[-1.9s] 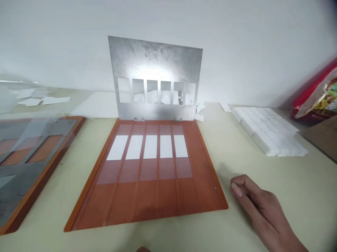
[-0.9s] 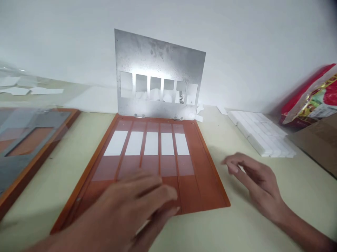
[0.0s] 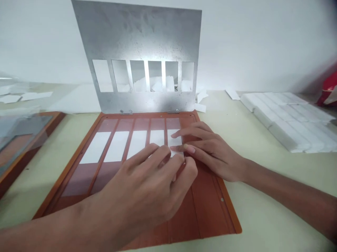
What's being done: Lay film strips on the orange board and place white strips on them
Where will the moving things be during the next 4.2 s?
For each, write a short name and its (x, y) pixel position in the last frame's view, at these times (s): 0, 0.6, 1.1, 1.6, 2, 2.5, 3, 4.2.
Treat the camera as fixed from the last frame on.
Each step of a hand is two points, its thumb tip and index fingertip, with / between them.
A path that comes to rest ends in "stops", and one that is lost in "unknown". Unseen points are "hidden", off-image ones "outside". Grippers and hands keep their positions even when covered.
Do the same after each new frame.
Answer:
left hand: (169, 172)/(184, 165) (170, 150)/(177, 149) (174, 143)/(177, 134) (172, 141)/(176, 133) (174, 142)/(174, 133) (175, 142)/(174, 132) (160, 161)/(166, 163) (174, 232)/(178, 192)
right hand: (190, 148)/(177, 154) (192, 137)/(184, 153) (190, 136)/(188, 141) (183, 147)/(189, 139) (183, 149)/(189, 139) (182, 149)/(188, 138) (189, 146)/(188, 140) (175, 159)/(175, 132)

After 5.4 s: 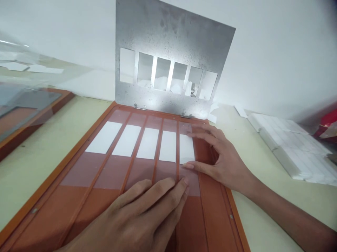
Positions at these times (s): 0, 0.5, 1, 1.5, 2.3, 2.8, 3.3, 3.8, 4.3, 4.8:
translucent film strip: (187, 157) (187, 157) (187, 157) (187, 157) (187, 157) (187, 157) (191, 152) (189, 145) stops
left hand: (180, 243)/(187, 197) (178, 240)/(186, 197) (179, 245)/(186, 198) (183, 247)/(185, 196) (182, 221)/(188, 196) (185, 209)/(185, 207) (180, 167)/(186, 175) (190, 147)/(190, 154) (191, 147)/(188, 150) (186, 145)/(183, 145)
right hand: (186, 164)/(189, 137) (187, 164)/(190, 136) (185, 165)/(189, 137) (192, 159)/(193, 129) (189, 165)/(191, 138) (194, 162)/(190, 140) (203, 148)/(190, 151) (209, 145)/(206, 136) (195, 160)/(207, 144) (193, 162)/(207, 144)

